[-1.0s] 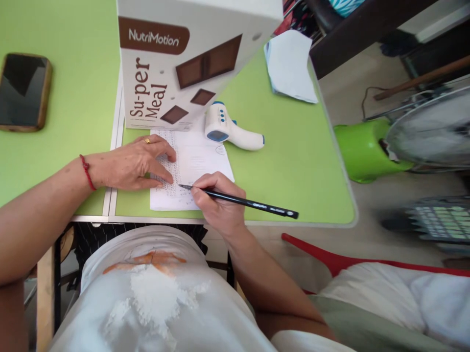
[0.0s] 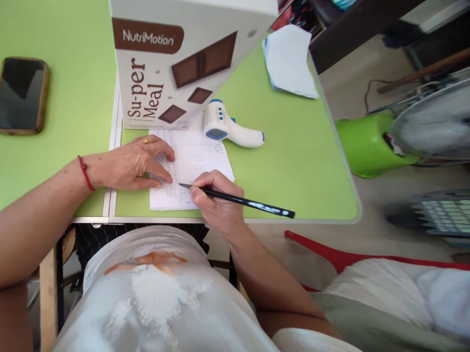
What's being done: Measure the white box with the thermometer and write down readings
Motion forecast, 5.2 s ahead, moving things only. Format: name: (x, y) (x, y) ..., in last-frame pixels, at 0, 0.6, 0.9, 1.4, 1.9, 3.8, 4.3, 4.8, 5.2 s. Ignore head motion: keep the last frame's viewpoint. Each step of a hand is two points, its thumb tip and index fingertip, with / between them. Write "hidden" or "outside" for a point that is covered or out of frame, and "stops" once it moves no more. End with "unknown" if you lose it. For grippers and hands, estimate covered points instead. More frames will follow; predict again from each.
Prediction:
white NutriMotion Super Meal box: (178, 59) (178, 59) (178, 59) (178, 59) (178, 59) (178, 59) (174, 56) (163, 104) (170, 119)
white and blue infrared thermometer: (225, 126) (225, 126) (225, 126) (225, 126) (225, 126) (219, 123) (219, 120) (222, 131) (235, 175)
black pen: (235, 198) (236, 199) (237, 199) (242, 197) (240, 199) (216, 151) stops
left hand: (160, 185)/(170, 188) (160, 184)/(170, 187) (159, 184)/(169, 187) (159, 184)/(169, 187) (160, 184)/(169, 186) (134, 87)/(109, 31) (149, 104)/(125, 53) (140, 136)/(145, 98) (141, 160)/(163, 114)
right hand: (193, 189)/(195, 195) (193, 190)/(195, 195) (193, 190)/(196, 194) (196, 188)/(199, 194) (195, 189)/(198, 195) (227, 142)/(226, 122) (218, 136)/(224, 113) unknown

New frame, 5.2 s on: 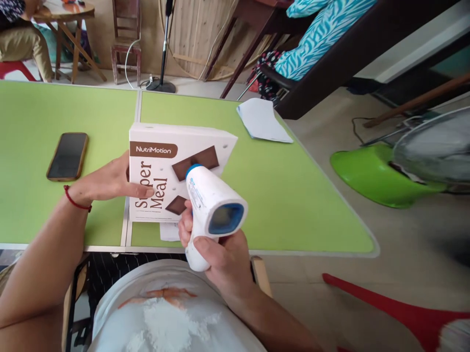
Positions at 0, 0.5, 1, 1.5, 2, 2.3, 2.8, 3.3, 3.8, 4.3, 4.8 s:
white NutriMotion Super Meal box: (176, 174) (176, 175) (177, 174) (176, 174) (158, 119) (170, 131) (181, 134) stops
white and blue infrared thermometer: (211, 208) (203, 209) (203, 207) (202, 208) (262, 152) (219, 164) (219, 170) stops
black pen: (211, 191) (211, 191) (211, 191) (211, 191) (211, 191) (211, 191) (211, 191) (276, 208) (235, 227) stops
left hand: (158, 198)/(171, 167) (155, 204)/(169, 171) (158, 204)/(170, 166) (148, 209)/(160, 169) (149, 169)/(142, 137) (157, 164)/(144, 137) (150, 176)/(132, 173) (170, 209)/(177, 205) (172, 219)/(181, 222) stops
right hand: (185, 234)/(186, 218) (178, 233)/(180, 218) (182, 233)/(181, 224) (182, 232)/(179, 222) (233, 184)/(241, 168) (219, 175)/(227, 164) (227, 183)/(222, 180) (228, 198)/(236, 198) (200, 220)/(206, 225) (197, 221)/(203, 227) (198, 222)/(203, 228)

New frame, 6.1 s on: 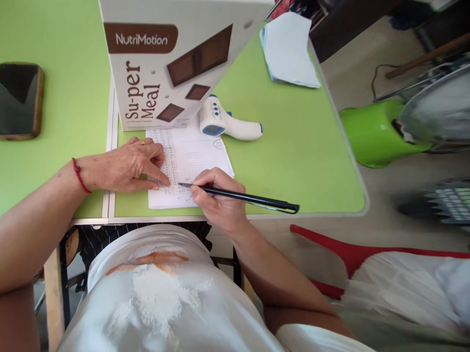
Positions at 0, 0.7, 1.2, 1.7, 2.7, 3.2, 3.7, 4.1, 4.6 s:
white NutriMotion Super Meal box: (173, 59) (173, 59) (173, 59) (173, 59) (173, 59) (164, 51) (158, 104) (158, 124) (156, 123)
white and blue infrared thermometer: (222, 121) (222, 121) (222, 121) (222, 121) (222, 121) (215, 113) (223, 122) hidden hidden
black pen: (237, 196) (239, 195) (240, 195) (240, 196) (199, 161) stops
left hand: (159, 188)/(167, 190) (159, 187)/(167, 190) (158, 186)/(167, 189) (158, 187)/(167, 189) (118, 86)/(95, 42) (147, 108)/(121, 53) (138, 144)/(136, 99) (136, 161)/(150, 109) (133, 164)/(148, 118)
right hand: (192, 187)/(198, 194) (193, 187)/(199, 192) (194, 186)/(200, 193) (193, 187)/(201, 194) (227, 146)/(220, 142) (219, 132)/(220, 105) unknown

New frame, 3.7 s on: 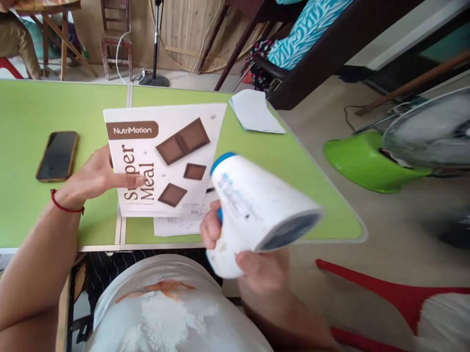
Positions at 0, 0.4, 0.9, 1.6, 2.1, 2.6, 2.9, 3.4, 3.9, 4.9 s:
white NutriMotion Super Meal box: (163, 161) (164, 173) (163, 173) (163, 168) (144, 110) (160, 123) (167, 129) (172, 134) stops
white and blue infrared thermometer: (205, 170) (197, 214) (188, 205) (193, 204) (219, 158) (207, 166) (209, 169) stops
black pen: (210, 190) (210, 190) (210, 190) (210, 190) (210, 190) (210, 190) (210, 190) (197, 193) (283, 196) (209, 220)
left hand: (151, 184)/(149, 154) (150, 196)/(158, 161) (148, 197)/(157, 167) (146, 195)/(151, 160) (142, 153)/(121, 117) unknown

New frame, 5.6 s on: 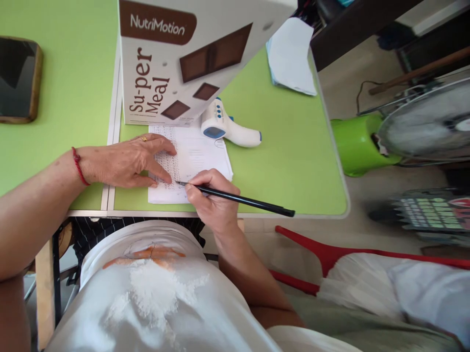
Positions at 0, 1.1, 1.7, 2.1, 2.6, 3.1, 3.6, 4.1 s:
black pen: (234, 197) (236, 197) (236, 196) (243, 196) (239, 197) (244, 197) stops

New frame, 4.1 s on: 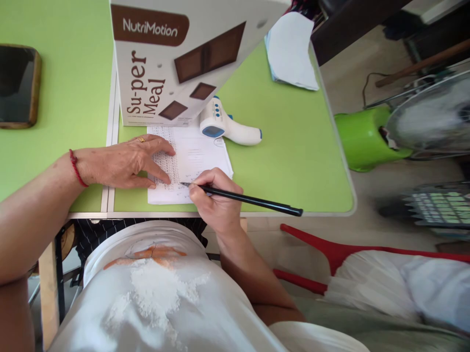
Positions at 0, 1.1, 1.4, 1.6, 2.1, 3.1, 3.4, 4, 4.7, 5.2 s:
white NutriMotion Super Meal box: (182, 55) (182, 55) (170, 31) outside outside hidden hidden (187, 145) (182, 147) (183, 148)
white and blue infrared thermometer: (223, 124) (223, 124) (218, 116) (218, 114) (216, 113) (255, 65) (350, 1) hidden (272, 196) hidden
black pen: (240, 198) (263, 121) (362, 88) stops
stack of papers with handwritten table: (188, 164) (188, 164) (188, 164) (188, 164) (188, 156) (178, 176) stops
left hand: (155, 185)/(169, 191) (90, 3)/outside (141, 97)/(125, 54) (135, 41)/outside (147, 96)/(128, 66) unknown
right hand: (193, 186)/(196, 193) (259, 122)/(265, 128) (212, 136)/(215, 119) (213, 136)/(216, 126) (219, 133)/(217, 124) (230, 109)/(249, 73) (239, 113)/(252, 86) (274, 253)/(222, 218) (211, 234)/(189, 224) (206, 233)/(189, 231)

